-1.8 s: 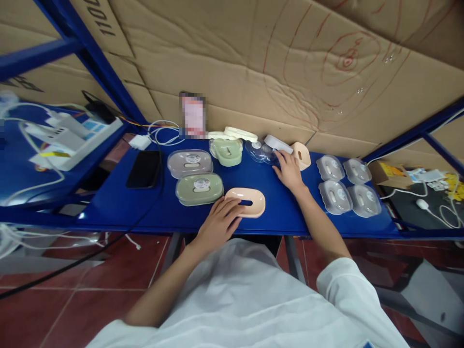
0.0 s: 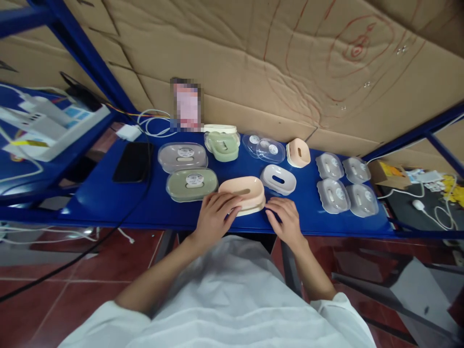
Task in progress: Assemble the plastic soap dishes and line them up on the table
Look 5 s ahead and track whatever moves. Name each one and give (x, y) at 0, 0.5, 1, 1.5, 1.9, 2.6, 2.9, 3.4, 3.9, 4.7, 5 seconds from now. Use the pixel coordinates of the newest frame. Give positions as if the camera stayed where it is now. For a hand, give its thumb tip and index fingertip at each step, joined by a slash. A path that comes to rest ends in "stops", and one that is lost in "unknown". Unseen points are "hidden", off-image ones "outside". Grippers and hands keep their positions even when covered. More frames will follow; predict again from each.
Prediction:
peach slotted soap tray: (242, 191) (246, 197) (243, 199) (242, 198) (242, 199) (243, 200) (242, 200) (241, 201) (238, 202) (249, 208) (269, 205)
cream soap dish base: (251, 207) (246, 200) (244, 199) (243, 199) hidden hidden hidden hidden hidden hidden hidden
clear lid with sticker: (270, 150) (270, 150) (270, 150) (266, 147) (237, 195) (239, 198) (239, 199) (238, 199) (236, 199) (249, 205) (270, 203)
left hand: (239, 208)/(243, 201) (240, 215)/(249, 207) (237, 215)/(241, 208) (234, 214)/(240, 208) (235, 212)/(231, 187) (236, 212)/(235, 191) (235, 212)/(234, 192) (235, 215)/(235, 195) (232, 216)/(233, 197) (236, 220)/(240, 205) (236, 217)/(242, 198)
right hand: (266, 213)/(260, 204) (255, 213)/(251, 205) (278, 171)/(273, 169) (269, 160)/(273, 142) (256, 211)/(247, 195) (250, 213)/(242, 198) (248, 215)/(240, 199) (249, 216)/(239, 201) (249, 216)/(238, 205) (270, 198)/(268, 180) (270, 220)/(272, 199)

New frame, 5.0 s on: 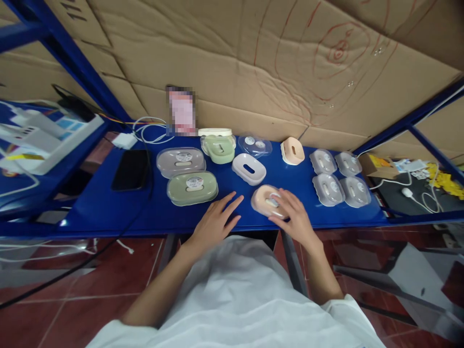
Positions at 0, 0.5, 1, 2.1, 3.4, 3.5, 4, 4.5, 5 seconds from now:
peach slotted soap tray: (269, 201) (308, 176) stops
lavender slotted soap tray: (249, 168) (249, 168) (239, 182) (225, 175) (225, 175) (225, 175) (225, 175) (225, 175) (234, 191)
peach slotted soap tray: (293, 150) (292, 148) (270, 172) (266, 173) (238, 204) (238, 204) (238, 205) (249, 196) (285, 159)
cream soap dish base: hidden hidden (284, 155) (242, 209) (239, 205) (239, 205) hidden hidden hidden
clear lid with sticker: (270, 199) (309, 174) stops
clear lid with sticker: (258, 146) (258, 146) (258, 146) (258, 146) (253, 145) (256, 147) (237, 202) (249, 194) (285, 157)
left hand: (238, 215)/(243, 196) (239, 208)/(247, 193) (238, 198)/(249, 192) (229, 222)/(236, 218) (228, 218)/(232, 207) (227, 218)/(232, 205) (228, 219)/(228, 199) (227, 217)/(228, 197) (234, 209)/(227, 202)
right hand: (271, 216)/(271, 196) (288, 157)/(295, 148) (272, 186)/(269, 179) (265, 206)/(260, 193) (248, 153)/(253, 140) (252, 157)/(256, 144) (249, 220)/(237, 208) (257, 212)/(249, 199) (255, 160)/(248, 148)

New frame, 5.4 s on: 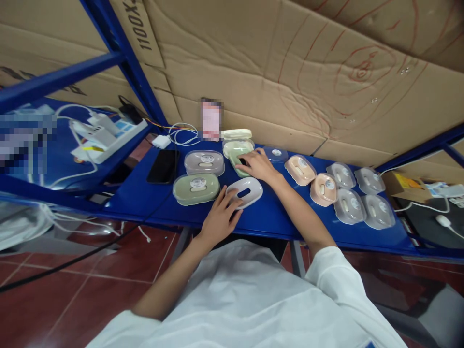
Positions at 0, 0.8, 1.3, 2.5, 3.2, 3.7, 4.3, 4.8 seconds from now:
lavender slotted soap tray: (244, 192) (237, 186) (257, 197) (252, 203) (253, 205) (288, 182) (298, 170) (298, 170)
green slotted soap tray: (241, 159) (251, 167) (251, 167) (251, 167) (251, 167) (253, 170) (246, 193) (251, 187)
cream soap dish base: (236, 134) (269, 176) (259, 210) (251, 204) hidden hidden hidden hidden
cream soap dish base: (236, 146) (236, 146) (236, 146) (236, 146) (236, 146) (236, 146) (241, 154) (258, 200)
clear lid with sticker: (276, 154) (276, 154) (276, 154) (255, 194) (254, 203) (290, 180) (299, 168) (299, 168)
left hand: (239, 211)/(244, 204) (227, 207)/(229, 197) (250, 215)/(254, 207) (245, 218)/(241, 192) (245, 220)/(245, 206) (248, 192)/(254, 176) (243, 209)/(248, 203) (247, 203)/(252, 197)
right hand: (236, 164)/(237, 157) (267, 187)/(264, 183) (266, 217)/(266, 199) (268, 203)/(266, 185) (262, 222)/(254, 211) (281, 199)/(280, 183) (265, 172)/(253, 158) (278, 205)/(272, 193)

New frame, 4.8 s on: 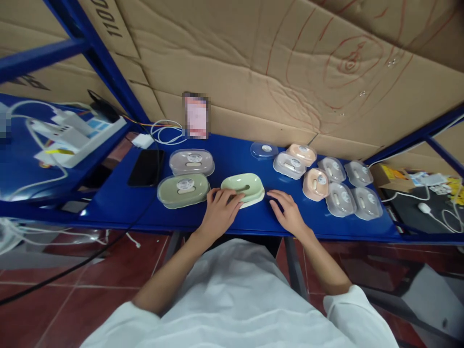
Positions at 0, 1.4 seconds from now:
green slotted soap tray: (242, 187) (239, 197)
cream soap dish base: (251, 199) (240, 199)
clear lid with sticker: (265, 150) (262, 177)
left hand: (240, 202)/(244, 196) (234, 211)/(238, 205)
right hand: (271, 202)/(265, 191) (266, 188)/(264, 176)

